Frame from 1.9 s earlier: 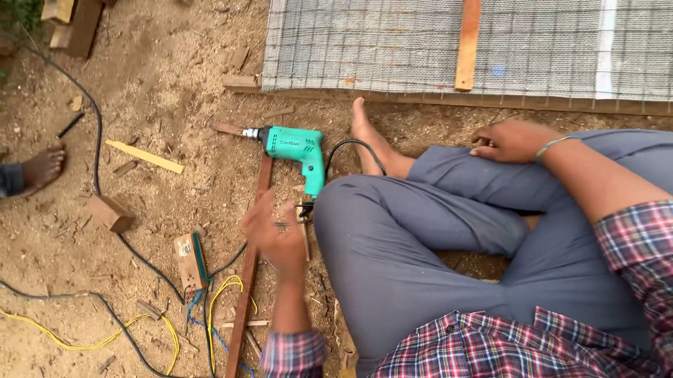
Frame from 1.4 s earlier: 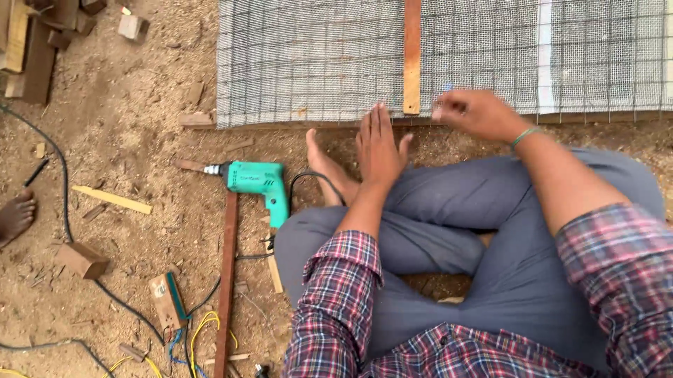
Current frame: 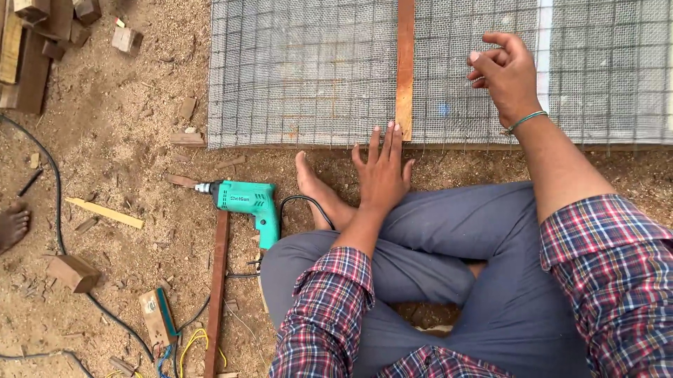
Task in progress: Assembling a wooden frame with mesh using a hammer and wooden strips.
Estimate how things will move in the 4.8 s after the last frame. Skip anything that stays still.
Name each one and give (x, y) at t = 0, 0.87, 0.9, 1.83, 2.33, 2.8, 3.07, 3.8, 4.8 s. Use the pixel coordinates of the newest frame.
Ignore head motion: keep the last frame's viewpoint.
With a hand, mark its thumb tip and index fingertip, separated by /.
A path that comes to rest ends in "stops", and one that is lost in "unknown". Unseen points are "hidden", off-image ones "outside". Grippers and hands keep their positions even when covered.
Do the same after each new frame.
left hand: (411, 161)/(397, 127) (411, 159)/(396, 126) (411, 159)/(396, 126) (411, 157)/(397, 126) (409, 159)/(395, 127) (410, 160)/(394, 128) (418, 159)/(402, 124) (421, 130)/(409, 103) (426, 127)/(404, 93)
right hand: (474, 55)/(485, 37) (457, 69)/(469, 46) (457, 69)/(469, 45) (456, 68)/(470, 45) (460, 65)/(475, 37) (497, 44)/(520, 16) (468, 75)/(493, 36) (397, 52)/(375, 63) (432, 67)/(418, 62)

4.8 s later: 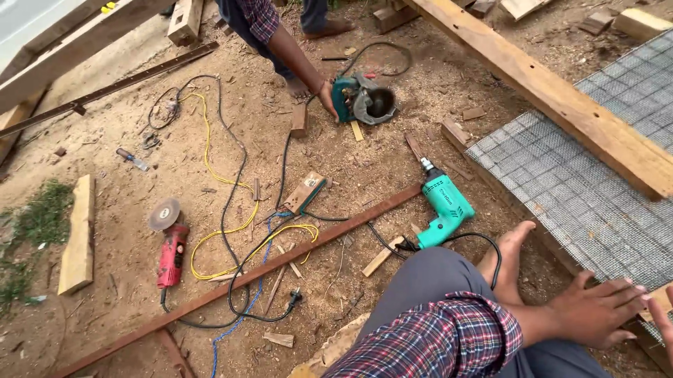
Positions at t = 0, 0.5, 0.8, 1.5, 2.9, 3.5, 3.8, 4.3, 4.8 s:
left hand: (628, 338)/(644, 297) (622, 333)/(636, 295) (621, 332)/(634, 296) (623, 340)/(641, 302) (624, 357)/(634, 314) (630, 369)/(640, 318) (625, 365)/(634, 314) (625, 372)/(644, 334) (638, 372)/(656, 330)

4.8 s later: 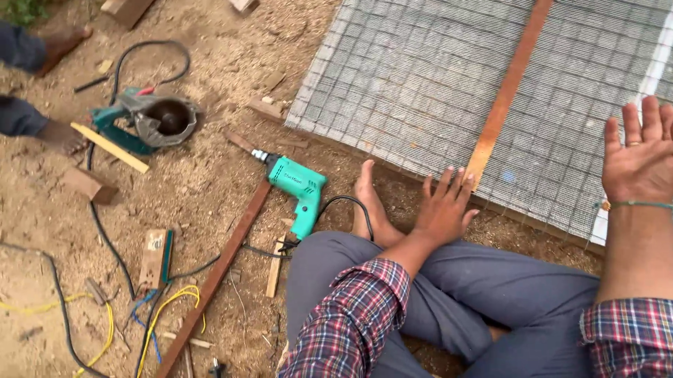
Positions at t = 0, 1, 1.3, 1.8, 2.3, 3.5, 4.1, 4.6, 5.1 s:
cream plastic bag of nails: hidden hidden hidden hidden (596, 109) (474, 144) (458, 145) (517, 136) (507, 200)
left hand: (475, 212)/(470, 176) (462, 218)/(462, 182) (458, 219)/(459, 184) (454, 219)/(456, 183) (453, 220)/(455, 185) (481, 188)/(475, 167) (468, 186)/(465, 181) (457, 179)/(462, 179) (439, 159)/(442, 155)
right hand: outside/(665, 104) outside (624, 124)/(616, 110) (482, 181)/(486, 158) outside/(628, 128) (490, 160)/(478, 164) (478, 169)/(470, 168) (547, 139)/(535, 134) (529, 166)/(517, 170)

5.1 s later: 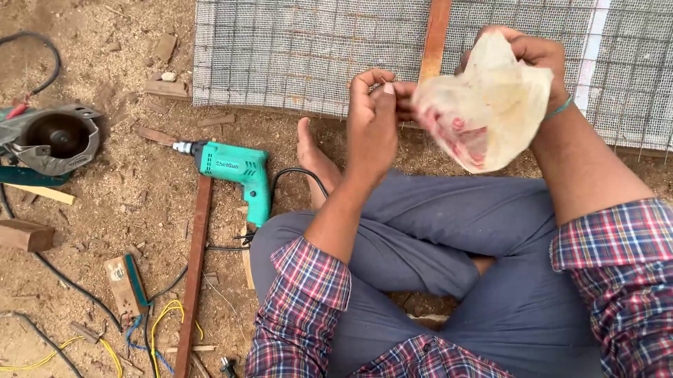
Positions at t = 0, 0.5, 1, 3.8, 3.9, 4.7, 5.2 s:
cream plastic bag of nails: (484, 105) (509, 110) (489, 142) hidden hidden hidden hidden
small metal nail: hidden hidden hidden (376, 52) (407, 61) hidden hidden
left hand: (388, 85)/(392, 77) (453, 107)/(449, 104) (473, 160)/(457, 147) (382, 54)/(381, 45) (402, 50)/(397, 48) (410, 61)/(407, 52) (422, 66)/(419, 62)
right hand: (503, 53)/(490, 63) (510, 52)/(483, 75) (483, 40)/(416, 87) outside outside (612, 326)/(598, 304) unknown

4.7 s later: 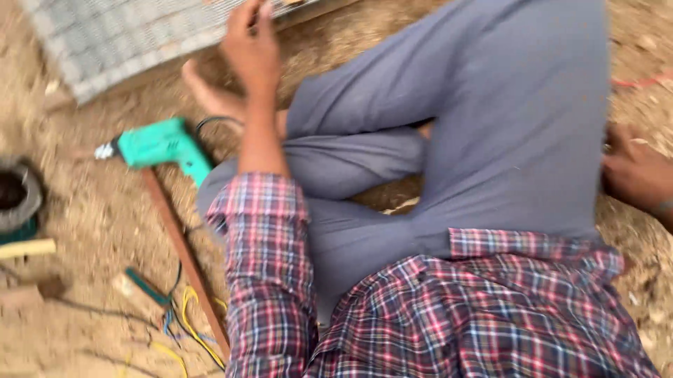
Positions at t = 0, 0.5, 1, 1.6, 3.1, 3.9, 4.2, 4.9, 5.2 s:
hammer with wooden handle: hidden hidden outside (321, 12) (333, 17) (319, 14) (330, 10) (323, 12) (320, 12)
small metal nail: hidden hidden (287, 17) (290, 8) hidden hidden hidden (263, 3) (286, 5)
left hand: (266, 9)/(259, 2) (282, 9)/(278, 6) (285, 18)/(282, 12) (284, 13)/(281, 7) (287, 26)/(287, 13) (286, 30)/(285, 14) (282, 30)/(282, 15) (267, 1)/outside (285, 4)/outside

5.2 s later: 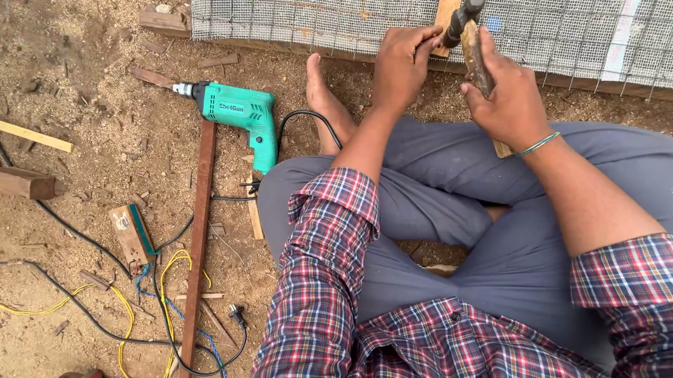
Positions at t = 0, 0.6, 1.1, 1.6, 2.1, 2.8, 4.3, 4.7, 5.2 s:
hammer with wooden handle: (477, 65) (476, 65) (482, 65) (482, 53) (478, 54) (471, 62) (492, 81) (489, 74) (469, 76)
small metal nail: (437, 40) (437, 45) (437, 47) (437, 50) hidden hidden (439, 61) stops
left hand: (438, 39)/(439, 28) (437, 47)/(435, 34) (438, 49)/(438, 38) (435, 53)/outside (435, 48)/(433, 43) (437, 52)/(414, 1) (448, 32)/outside (455, 30)/outside (459, 27)/outside
right hand: (465, 88)/(484, 23) (465, 88)/(484, 23) (464, 86)/(492, 33) (477, 84)/(505, 28) (470, 87)/(494, 32) (472, 99)/(486, 45) (480, 115)/(509, 70) (481, 112)/(509, 70) (467, 118)/(494, 77)

